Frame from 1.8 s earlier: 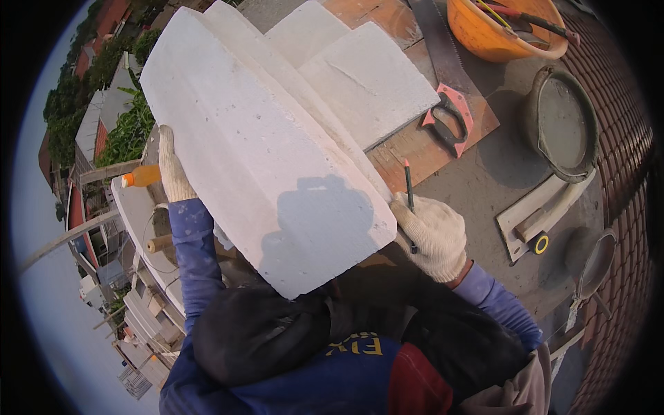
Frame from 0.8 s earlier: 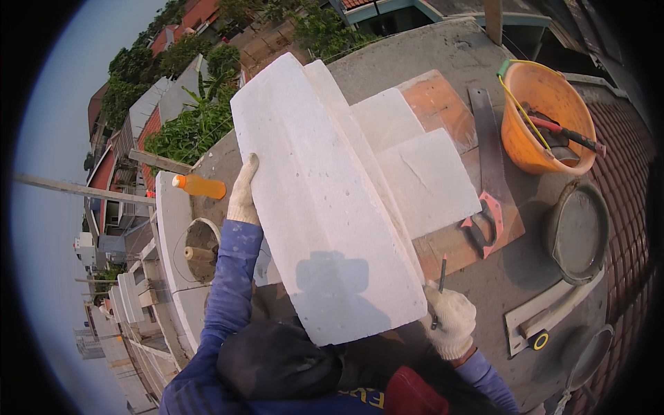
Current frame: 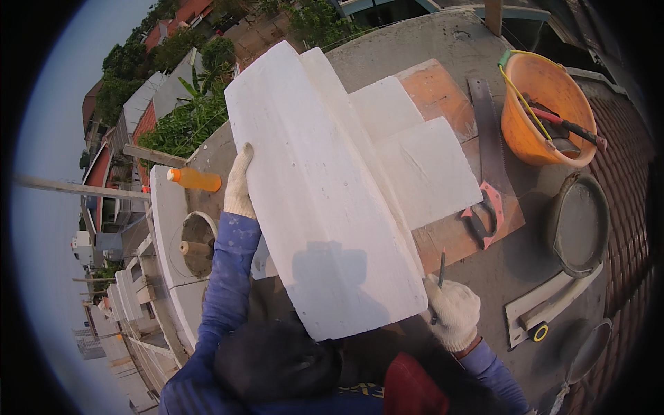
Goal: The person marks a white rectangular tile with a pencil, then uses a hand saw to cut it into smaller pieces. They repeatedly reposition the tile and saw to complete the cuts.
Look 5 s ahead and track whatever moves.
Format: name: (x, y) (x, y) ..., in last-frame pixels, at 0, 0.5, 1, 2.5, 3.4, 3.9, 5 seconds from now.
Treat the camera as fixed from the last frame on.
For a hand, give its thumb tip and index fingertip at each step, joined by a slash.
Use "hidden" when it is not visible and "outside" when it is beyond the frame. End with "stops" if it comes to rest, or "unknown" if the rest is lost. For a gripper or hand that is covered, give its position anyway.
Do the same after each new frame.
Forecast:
white tapered block: (322, 197) (324, 210) (321, 198) (326, 211) stops

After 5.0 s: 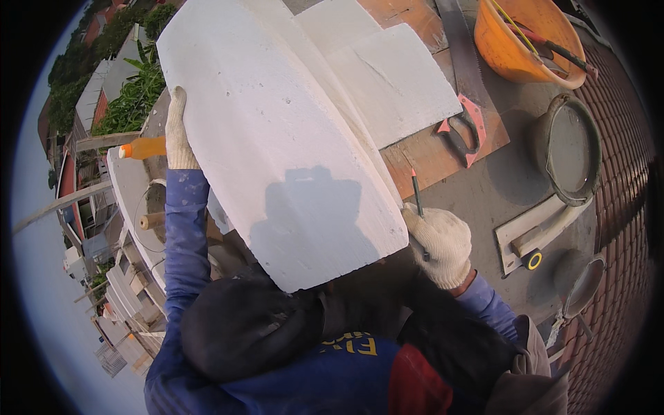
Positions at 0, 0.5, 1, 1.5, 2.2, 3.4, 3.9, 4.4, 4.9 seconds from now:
white tapered block: (280, 140) (274, 121) (265, 113) (271, 119) (273, 137) (262, 145) (263, 144) (270, 138) (276, 120)
dark pencil with red end: (419, 203) (432, 82) outside outside (351, 103) (403, 193) (419, 212) (441, 218) (327, 6)
right hand: (406, 234)/(403, 213) (421, 83)/(408, 71) outside outside (369, 110)/(367, 103) (423, 225)/(414, 199) (437, 245)/(429, 218) (466, 250)/(455, 223) (339, 20)/(329, 6)

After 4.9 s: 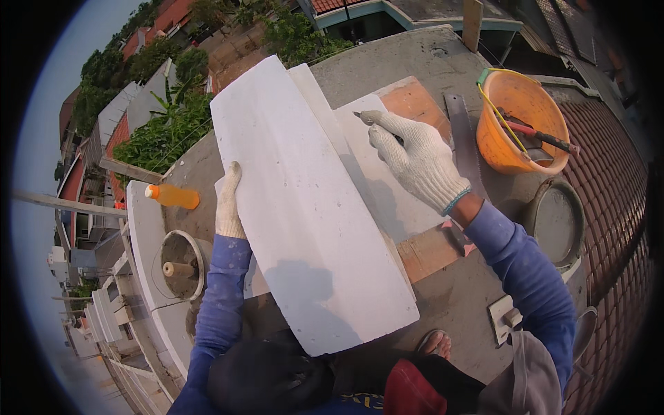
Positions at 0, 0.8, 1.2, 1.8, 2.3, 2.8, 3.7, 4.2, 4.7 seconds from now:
white tapered block: (308, 207) (308, 212) (278, 207) (300, 209) (306, 210) (308, 211) (292, 219) (271, 214) (278, 218)
dark pencil with red end: (369, 119) (344, 150) (457, 280) (437, 236) (417, 241) (408, 232) (457, 233) (539, 326) hidden
left hand: (235, 163)/(254, 161) (235, 163)/(252, 164) (224, 156)/(241, 156) (230, 159)/(250, 156) (238, 171)/(255, 165) (244, 174)/(263, 168) (226, 181)/(246, 176) (217, 178)/(232, 173) (218, 181)/(235, 175)
right hand: (378, 135)/(369, 118) (355, 160)/(348, 149) (466, 318)/(460, 296) (401, 308)/(420, 258) (387, 303)/(406, 259) (374, 298)/(398, 251) (450, 283)/(455, 255) (533, 329)/(532, 329) (533, 325)/(537, 327)

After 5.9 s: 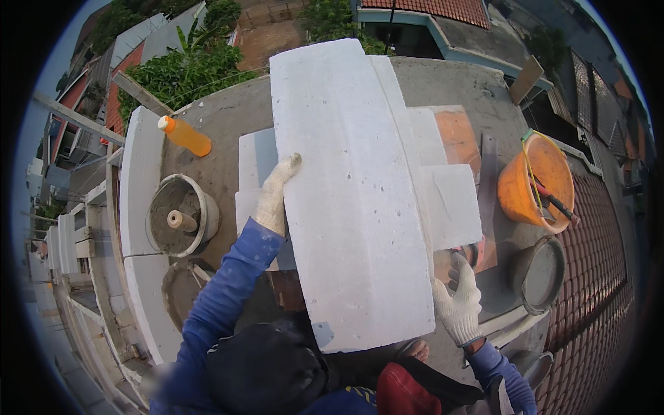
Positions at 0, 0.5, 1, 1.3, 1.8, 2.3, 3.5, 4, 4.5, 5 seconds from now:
white tapered block: (351, 197) (327, 215) (262, 247) (258, 254) (266, 256) (263, 242) (275, 229) (272, 231) (279, 239) (304, 241)
white rectangular block: (407, 156) (407, 156) (407, 156) (407, 156) (407, 156) (393, 210) (406, 207) (407, 210) (398, 209) (377, 205)
left hand: (294, 155)/(309, 157) (263, 171)/(279, 169) (196, 197)/(205, 191) (203, 186)/(209, 182) (218, 180)/(222, 184) (229, 166)/(232, 171) (284, 177)/(253, 185) (285, 175)/(258, 184) (304, 176)/(252, 177) (275, 146)/(252, 152)
right hand: (429, 283)/(452, 258) (392, 316)/(412, 285) (344, 320)/(354, 289) (333, 325)/(348, 311) (344, 349)/(347, 328) (422, 282)/(433, 271) (432, 263)/(420, 251) (430, 256)/(411, 253) (438, 253)/(426, 249) (448, 246)/(468, 227)

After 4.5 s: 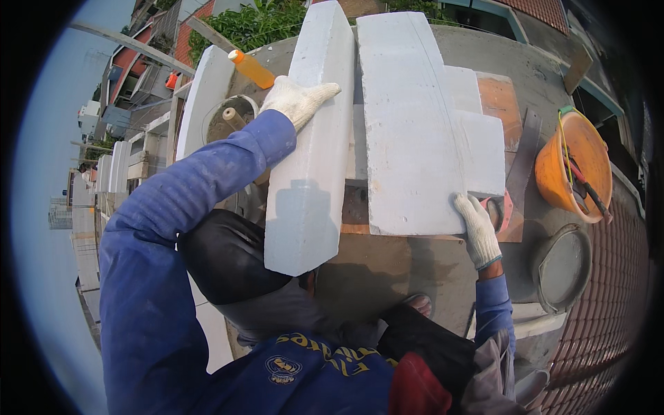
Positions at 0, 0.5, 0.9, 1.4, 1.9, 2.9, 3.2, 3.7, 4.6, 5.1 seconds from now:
white tapered block: (311, 145) (331, 148) (333, 130) (344, 128) (329, 129) (318, 130) stops
white rectangular block: (413, 124) (400, 117) (399, 106) stops
left hand: (338, 91)/(300, 95) (316, 63)/(303, 75) (409, 134)/(413, 84) (400, 151)/(395, 125) (390, 150)/(385, 125) (382, 150)/(373, 128) (381, 151)/(365, 138) (381, 150)/(369, 134) stops
right hand: (458, 198)/(451, 197) (469, 193)/(495, 186) (464, 175)/(495, 178) (459, 178)/(480, 188) (450, 178)/(475, 189) (442, 175)/(475, 186) (441, 175)/(476, 185) (444, 176)/(477, 185) stops

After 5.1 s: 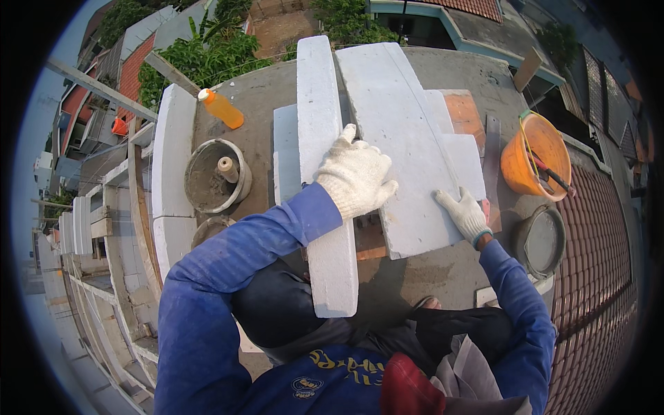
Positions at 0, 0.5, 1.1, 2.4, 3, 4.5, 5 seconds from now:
white tapered block: (325, 174) (323, 173) (338, 160) (333, 168) (336, 167) (338, 165) (346, 159)
right hand: (436, 194)/(457, 194) (434, 194)/(457, 193) (446, 190)/(457, 186) (442, 195)/(457, 192) (444, 195)/(462, 191) (447, 192)/(462, 188) (449, 185)/(455, 183)

